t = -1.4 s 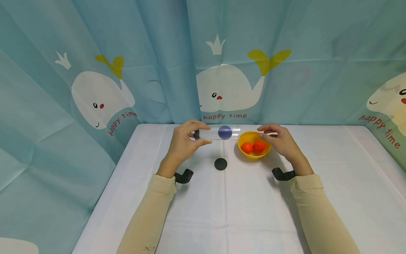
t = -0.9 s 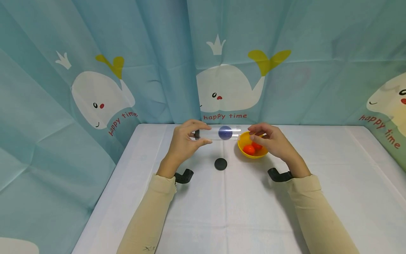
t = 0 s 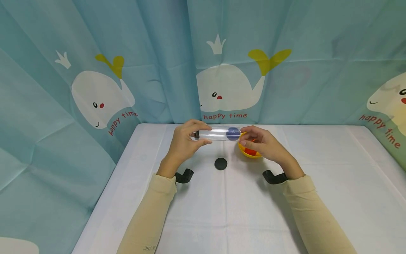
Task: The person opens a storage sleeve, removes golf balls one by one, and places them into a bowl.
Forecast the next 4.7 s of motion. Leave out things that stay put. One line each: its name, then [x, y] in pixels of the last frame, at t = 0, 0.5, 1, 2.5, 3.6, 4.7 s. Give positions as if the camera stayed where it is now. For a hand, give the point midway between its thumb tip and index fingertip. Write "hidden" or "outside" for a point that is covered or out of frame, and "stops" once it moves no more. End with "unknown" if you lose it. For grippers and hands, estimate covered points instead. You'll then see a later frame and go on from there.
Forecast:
clear plastic tube sleeve: [218, 134] [217, 133] [217, 133] [218, 131] [218, 129] [213, 125]
blue golf ball: [233, 134] [242, 134] [245, 134] [259, 131] [266, 134] [262, 147]
right hand: [241, 138] [242, 137] [242, 136] [257, 133] [265, 135] [263, 143]

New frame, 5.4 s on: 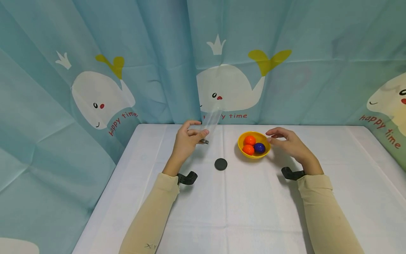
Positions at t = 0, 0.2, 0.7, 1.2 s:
clear plastic tube sleeve: [210, 124] [210, 125] [206, 128] [203, 137]
left hand: [205, 127] [206, 128] [207, 133] [205, 144]

